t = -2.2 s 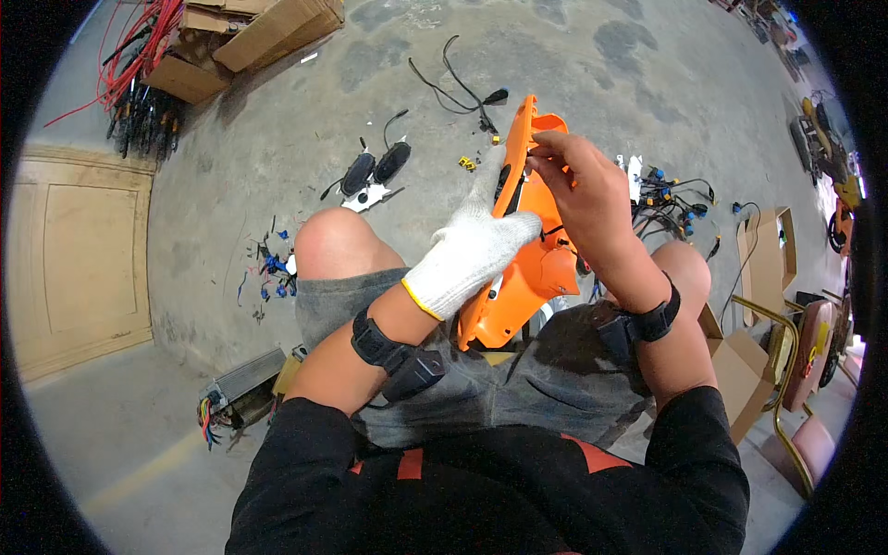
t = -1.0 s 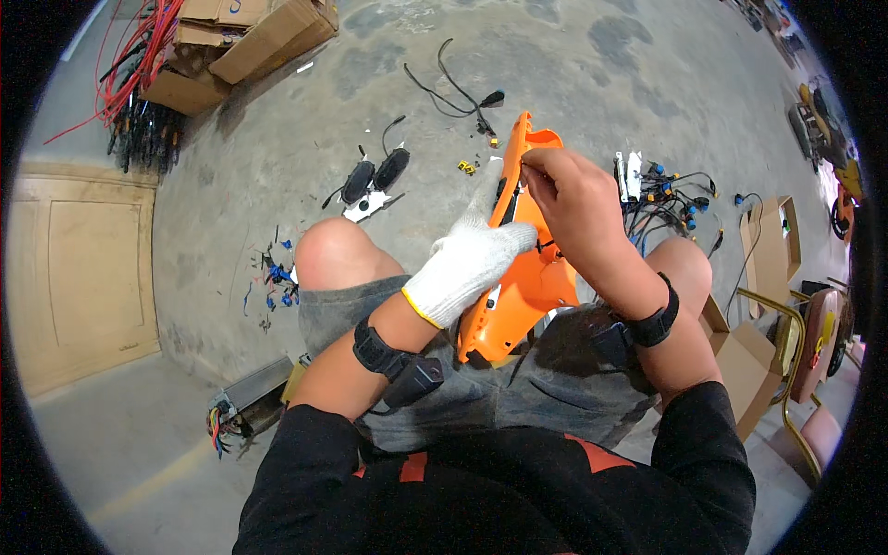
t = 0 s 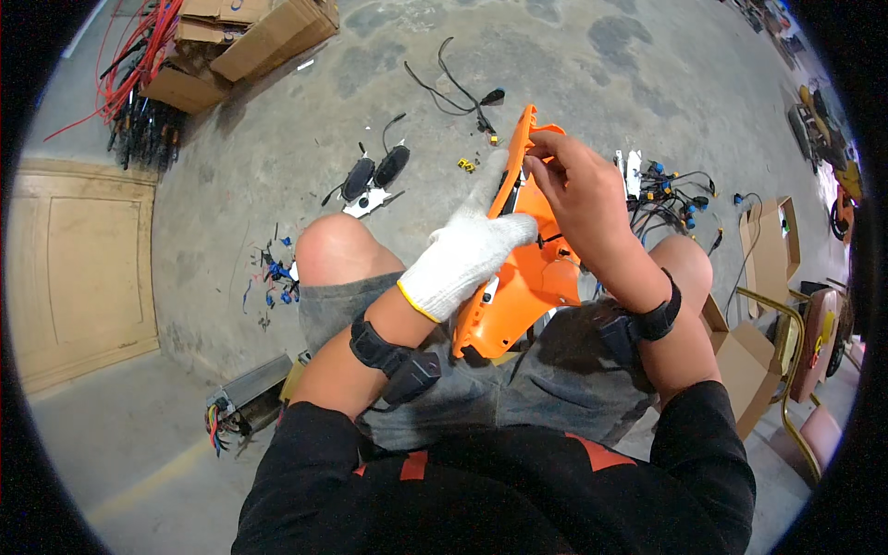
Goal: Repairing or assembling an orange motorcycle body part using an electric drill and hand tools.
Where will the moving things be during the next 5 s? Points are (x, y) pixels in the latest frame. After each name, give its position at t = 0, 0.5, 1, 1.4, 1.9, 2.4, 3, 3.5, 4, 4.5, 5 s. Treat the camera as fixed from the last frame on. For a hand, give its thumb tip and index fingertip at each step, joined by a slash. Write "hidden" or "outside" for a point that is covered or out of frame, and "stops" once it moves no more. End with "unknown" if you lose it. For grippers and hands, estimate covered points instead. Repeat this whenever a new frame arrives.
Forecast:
orange motorcycle body panel: (527, 253) (467, 168) (399, 154) (372, 161) (372, 157) (399, 127) (391, 118) (432, 124) (423, 109) (426, 92) (436, 103)
blue cordless drill: hidden (489, 326) (489, 326) (489, 326) (483, 317) (498, 278) (670, 96) (643, 146) (608, 188) (559, 229) (563, 226)
left hand: (532, 234)/(508, 177) (433, 149)/(438, 135) (339, 115)/(343, 106) (305, 132)/(312, 130) (326, 137)/(339, 120) (357, 109)/(371, 101) (351, 111)/(364, 100) (390, 122)/(400, 112) (397, 117)/(408, 100) (415, 124)/(420, 121) (400, 125)/(416, 122)
right hand: (535, 165)/(538, 142) (645, 103)/(652, 78) (578, 206)/(588, 211) (479, 313)/(495, 294) (479, 322)/(492, 319) (508, 239)/(500, 247) (691, 116)/(643, 72) (672, 176)/(610, 111) (649, 229)/(582, 162) (544, 276)/(523, 204) (549, 277)/(527, 226)

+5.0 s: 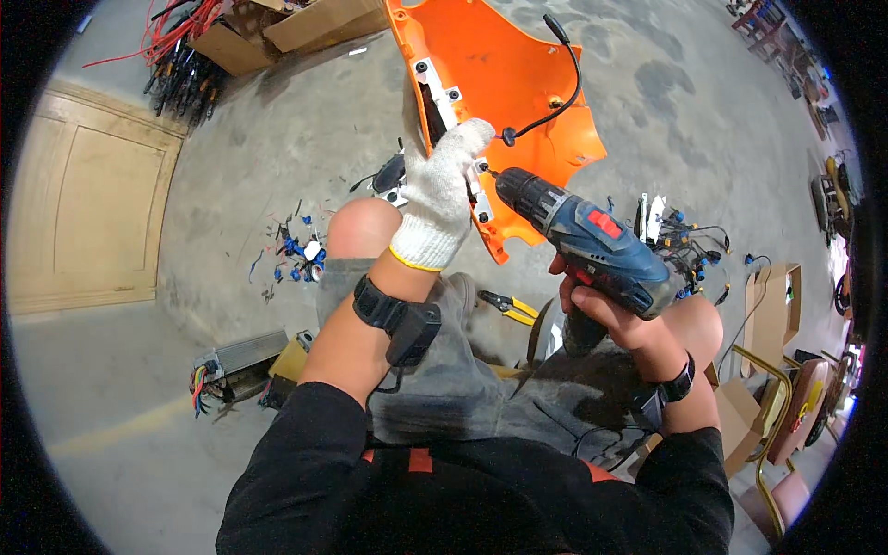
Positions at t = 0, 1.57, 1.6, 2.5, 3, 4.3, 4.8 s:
orange motorcycle body panel: (497, 114) (522, 132) (522, 133) (531, 135) (528, 136) (484, 132) (488, 132)
blue cordless drill: (594, 253) (591, 253) (588, 253) (572, 264) (586, 261) (591, 280) (595, 280)
left hand: (459, 127)/(473, 128) (499, 160)/(485, 128) (502, 161)/(485, 125) (513, 165)/(488, 96) (512, 161)/(481, 96) (467, 129)/(456, 121) (473, 140)/(454, 113)
right hand: (573, 298)/(561, 246) (572, 295)/(565, 255) (570, 296)/(562, 249) (565, 297)/(564, 213) (569, 303)/(566, 229) (575, 326)/(565, 262) (580, 325)/(570, 275)

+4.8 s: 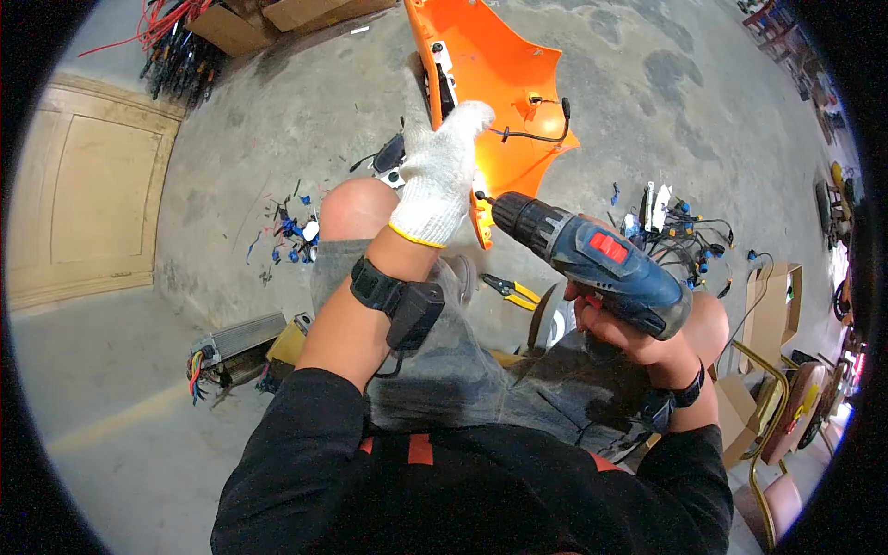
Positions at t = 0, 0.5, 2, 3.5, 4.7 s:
orange motorcycle body panel: (494, 111) (496, 112) (518, 120) (544, 162) (544, 166)
blue cordless drill: (605, 269) (599, 269) (566, 300) (662, 227) (665, 224)
left hand: (479, 118)/(459, 91) (490, 124)/(464, 89) (507, 130)/(482, 65) (534, 174)/(512, 86) (527, 178)/(521, 91)
right hand: (587, 315)/(579, 262) (583, 316)/(573, 244) (580, 345)/(568, 238) (639, 269)/(631, 221) (645, 262)/(638, 223)

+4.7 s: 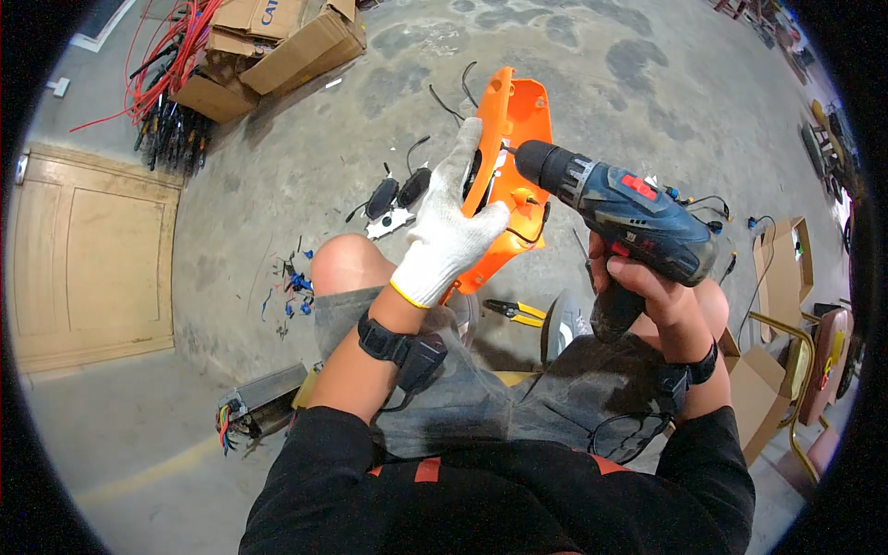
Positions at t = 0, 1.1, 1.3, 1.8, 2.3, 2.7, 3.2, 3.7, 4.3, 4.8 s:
orange motorcycle body panel: (508, 191) (502, 196) (506, 196) (508, 199) (513, 199) (512, 202) (516, 204) (515, 207) stops
blue cordless drill: (627, 222) (622, 220) (626, 218) (636, 218) (614, 222) (608, 226) (607, 226) (599, 229) (585, 235) (592, 237)
left hand: (493, 207)/(474, 126) (494, 205)/(473, 128) (499, 206)/(481, 132) (486, 204)/(463, 141) (504, 203)/(476, 128) (504, 208)/(476, 129) (504, 213)/(483, 134) (509, 216)/(485, 136) stops
right hand: (613, 263)/(601, 228) (599, 260)/(588, 201) (599, 261)/(590, 203) (595, 255)/(586, 229) (586, 258)/(578, 232) (587, 264)/(574, 231) (581, 261)/(579, 245) (579, 273)/(571, 242) (587, 276)/(572, 201) (583, 275)/(568, 202)

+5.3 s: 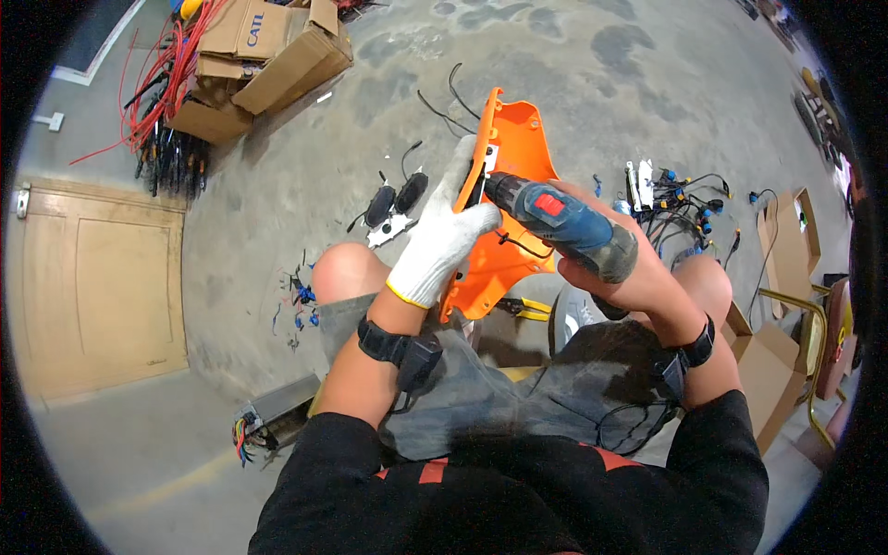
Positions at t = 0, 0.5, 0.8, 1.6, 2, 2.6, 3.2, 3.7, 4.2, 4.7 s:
orange motorcycle body panel: (502, 211) (469, 190) (397, 147) (398, 154) (406, 149) (495, 196) (520, 84) (432, 70) hidden hidden
blue cordless drill: (569, 228) (634, 185) (610, 190) (530, 277) (531, 289) stops
left hand: (496, 217)/(474, 141) (446, 182)/(434, 144) (360, 145)/(361, 127) (346, 146)/(353, 144) (362, 148)/(360, 134) (457, 177)/(466, 161) (379, 119)/(456, 83) (370, 68)/(398, 76) unknown
right hand: (570, 258)/(552, 183) (617, 206)/(602, 163) (601, 197)/(606, 156) (529, 291)/(548, 255) (525, 299)/(554, 265) (573, 88)/(567, 86) (591, 90)/(579, 99) (555, 57)/(526, 78) (521, 189)/(526, 185) (487, 194)/(492, 185)

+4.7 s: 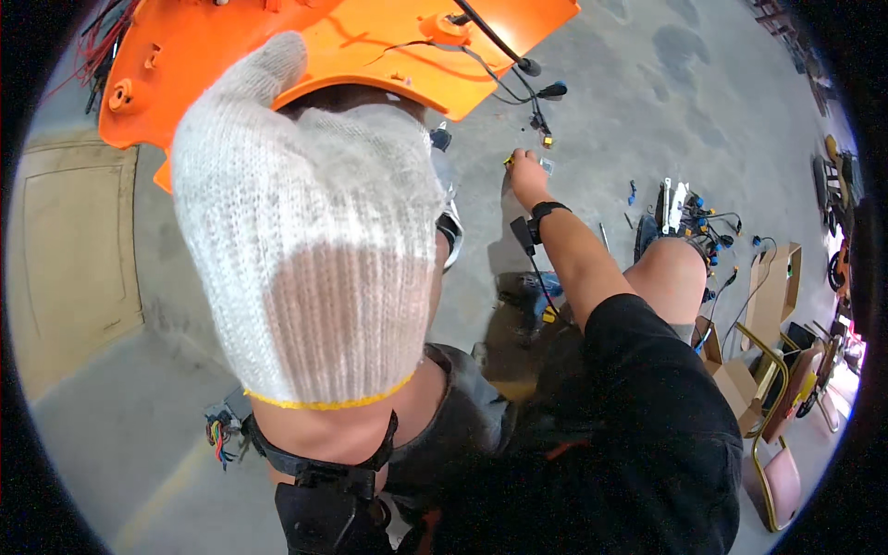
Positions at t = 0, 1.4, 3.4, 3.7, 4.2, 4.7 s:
pair of small yellow connectors: (509, 162) (496, 233) stops
right hand: (509, 166)/(516, 156) (524, 164)/(528, 166) (504, 244)/(507, 252) (505, 242)/(508, 248) (501, 245)/(504, 249) (507, 241)/(508, 241)

